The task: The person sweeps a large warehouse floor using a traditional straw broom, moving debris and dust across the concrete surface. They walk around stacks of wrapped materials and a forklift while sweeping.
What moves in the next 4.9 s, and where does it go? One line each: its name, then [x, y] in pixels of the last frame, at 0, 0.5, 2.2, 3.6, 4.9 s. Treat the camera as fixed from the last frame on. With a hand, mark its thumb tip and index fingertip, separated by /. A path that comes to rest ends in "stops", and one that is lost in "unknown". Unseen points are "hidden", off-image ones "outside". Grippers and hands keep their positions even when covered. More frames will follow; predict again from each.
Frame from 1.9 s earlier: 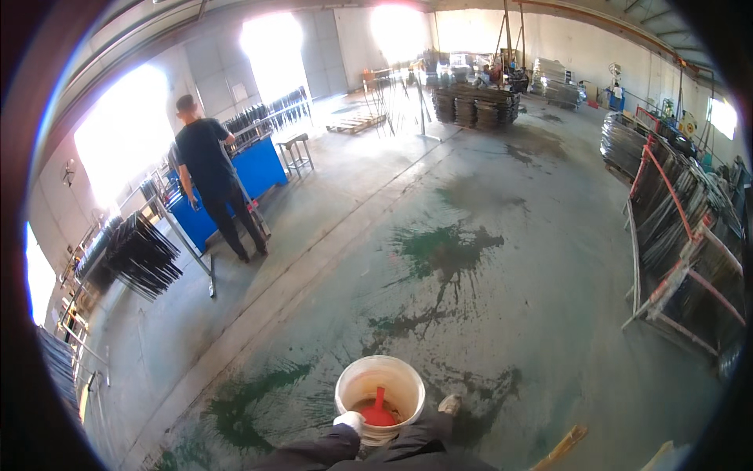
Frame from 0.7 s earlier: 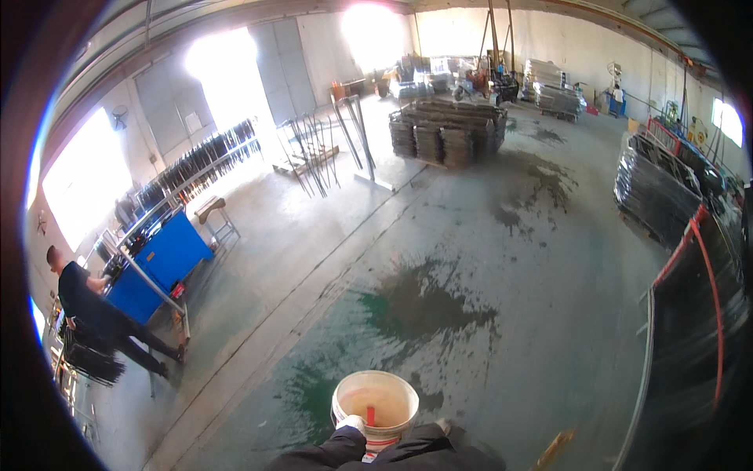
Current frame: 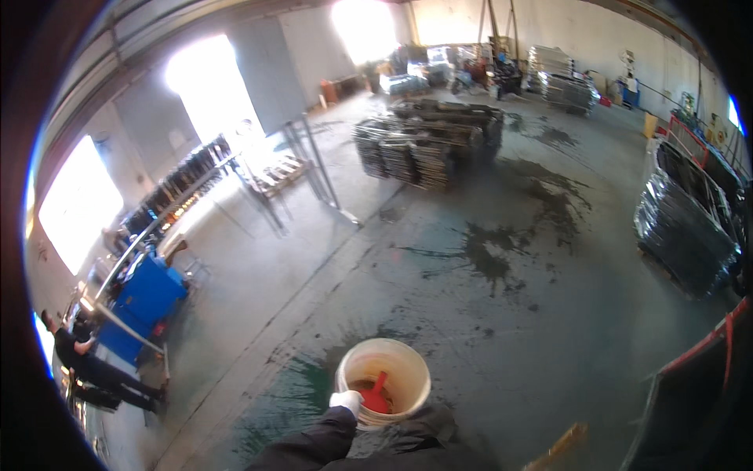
white plastic bucket: [384, 383] [451, 294] [531, 111] [485, 101] [442, 86]
straw broom: [559, 447] [583, 348] [584, 143] [525, 93] [474, 81]
red plastic scoop: [375, 398] [454, 301] [532, 114] [488, 103] [445, 87]
left hand: [359, 401]/[358, 401] [437, 303]/[432, 303] [526, 113]/[526, 114] [488, 102]/[488, 103] [443, 86]/[442, 87]
right hand: [523, 454]/[532, 451] [566, 357]/[568, 359] [578, 146]/[581, 148] [525, 96]/[526, 96] [474, 81]/[475, 82]

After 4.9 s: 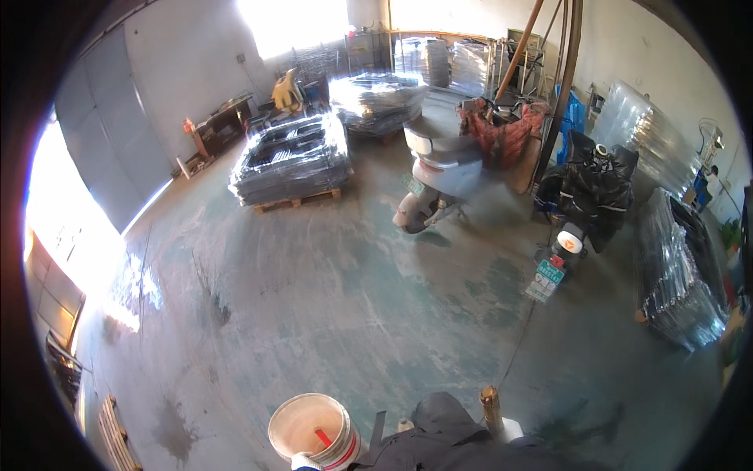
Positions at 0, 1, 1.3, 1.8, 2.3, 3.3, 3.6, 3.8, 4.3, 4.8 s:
white plastic bucket: [313, 432] [315, 186] [333, 158] [368, 129] [406, 117] [448, 127] [447, 134] [446, 132] hidden hidden
straw broom: [492, 411] [381, 236] [377, 211] [387, 180] [401, 166] [410, 128] [422, 129] [421, 128] [405, 109] [338, 111]
red plastic scoop: [324, 439] [314, 197] [329, 164] [368, 135] [402, 121] [447, 131] [448, 138] [446, 134] hidden hidden
left hand: [309, 452]/[308, 449] [297, 199]/[296, 200] [312, 165]/[313, 166] [351, 135]/[350, 134] [392, 119]/[393, 119] [436, 126]/[436, 126] [436, 132]/[436, 132] [435, 131]/[435, 132] [427, 79]/[432, 86] [373, 83]/[373, 81]
right hand: [487, 429]/[491, 426] [383, 243]/[387, 246] [374, 219]/[374, 220] [379, 180]/[383, 184] [396, 165]/[395, 168] [414, 130]/[414, 133] [414, 122]/[418, 125] [414, 122]/[419, 124] [412, 118]/[417, 120] [363, 126]/[361, 126]

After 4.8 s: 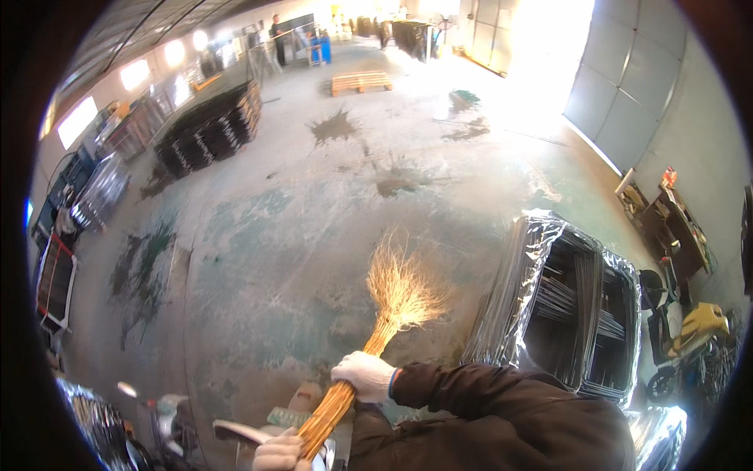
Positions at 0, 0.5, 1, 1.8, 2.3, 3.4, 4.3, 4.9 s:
straw broom: [376, 341] [382, 224] [367, 155] [354, 115] [322, 94] [297, 76] [273, 111] [277, 104]
left hand: [307, 464]/[296, 460] [336, 222]/[333, 212] [330, 116]/[330, 110] [324, 92]/[325, 90] [293, 79]/[293, 77] [290, 75]/[292, 78] [289, 92]/[289, 96] [269, 97]/[265, 104]
right hand: [349, 393]/[340, 384] [371, 263]/[376, 257] [364, 195]/[354, 198] [358, 144]/[353, 145] [313, 116]/[313, 119] [294, 88]/[300, 87] [280, 110]/[283, 114] [279, 122]/[283, 124]

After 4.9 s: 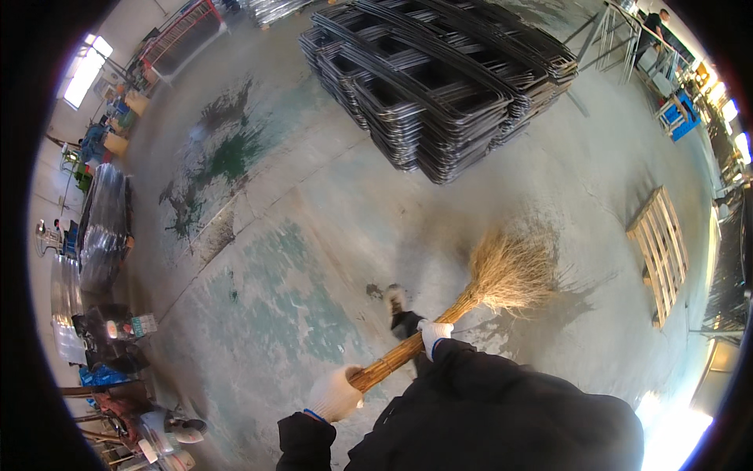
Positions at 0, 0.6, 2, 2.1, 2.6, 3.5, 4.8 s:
straw broom: [461, 306] [216, 220] [126, 187] [125, 191] [154, 158] [131, 120] [156, 76]
left hand: [359, 400]/[355, 376] [150, 310]/[153, 290] [84, 230]/[87, 233] [83, 229]/[85, 232] [108, 174]/[109, 176] [99, 116]/[98, 121] [137, 63]/[138, 65]
right hand: [419, 329]/[426, 331] [216, 244]/[229, 243] [124, 211]/[125, 213] [123, 217]/[124, 219] [164, 185]/[166, 186] [130, 147]/[131, 151] [152, 97]/[153, 100]

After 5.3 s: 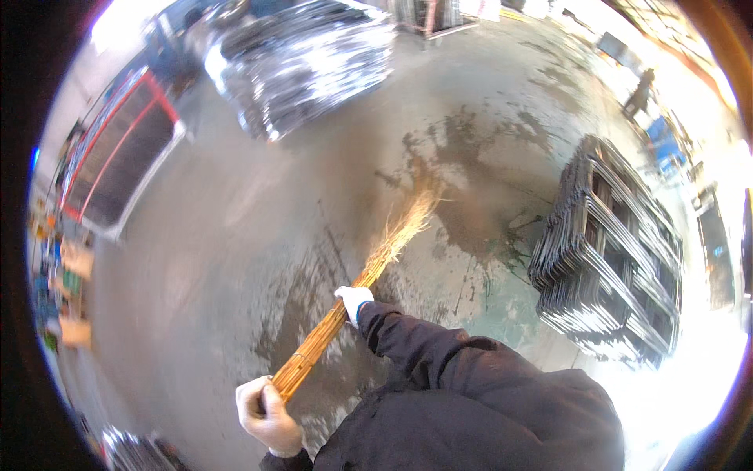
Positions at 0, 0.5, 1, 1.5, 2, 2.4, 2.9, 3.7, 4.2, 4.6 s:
straw broom: [367, 278] [451, 180] [472, 164] [481, 66] [457, 70] [461, 56] [479, 25] [522, 97] [537, 87] [525, 52]
left hand: [264, 390]/[266, 387] [313, 119]/[311, 109] [429, 101]/[430, 95] [431, 24]/[437, 20] [433, 24]/[437, 24] [452, 19]/[456, 18] outside [513, 61]/[514, 64] [514, 47]/[516, 48] [498, 17]/[499, 19]
right hand: [335, 294]/[335, 297] [410, 199]/[400, 202] [443, 184]/[434, 182] [459, 76]/[457, 78] [446, 89]/[441, 90] [449, 74]/[444, 72] [466, 30]/[464, 32] [507, 116]/[504, 117] [511, 87]/[511, 89] [508, 52]/[505, 54]

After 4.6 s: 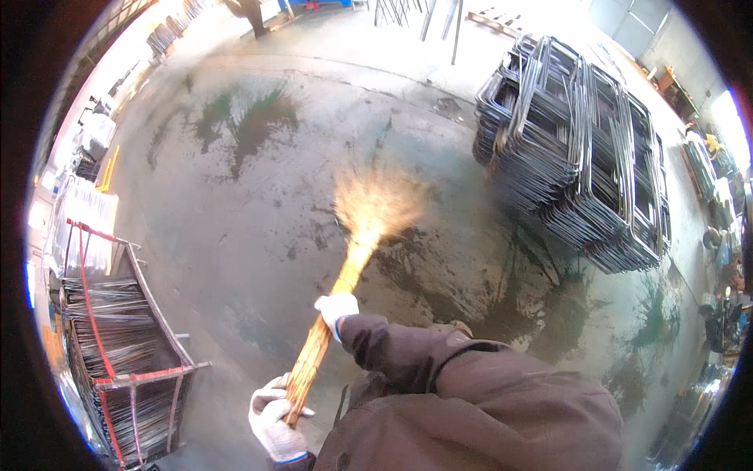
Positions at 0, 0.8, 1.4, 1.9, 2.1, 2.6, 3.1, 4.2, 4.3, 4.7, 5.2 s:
straw broom: [351, 271] [218, 184] [212, 174] [284, 176] [254, 138] [217, 107] [290, 87] [195, 116] [195, 121] [166, 117] [150, 110]
left hand: [286, 407]/[284, 397] [154, 220]/[157, 220] [118, 202]/[119, 205] [203, 157]/[204, 155] [178, 136]/[177, 136] [144, 124]/[144, 128] [221, 86]/[221, 84] [146, 121]/[147, 121] [151, 118]/[152, 117] [130, 116]/[130, 115] [109, 132]/[110, 135]
right hand: [318, 303]/[323, 309] [204, 214]/[206, 217] [211, 200]/[213, 206] [286, 213]/[289, 212] [245, 174]/[247, 174] [208, 138]/[212, 141] [285, 122]/[287, 125] [210, 143]/[209, 145] [211, 146]/[211, 149] [167, 143]/[168, 145] [151, 135]/[152, 135]

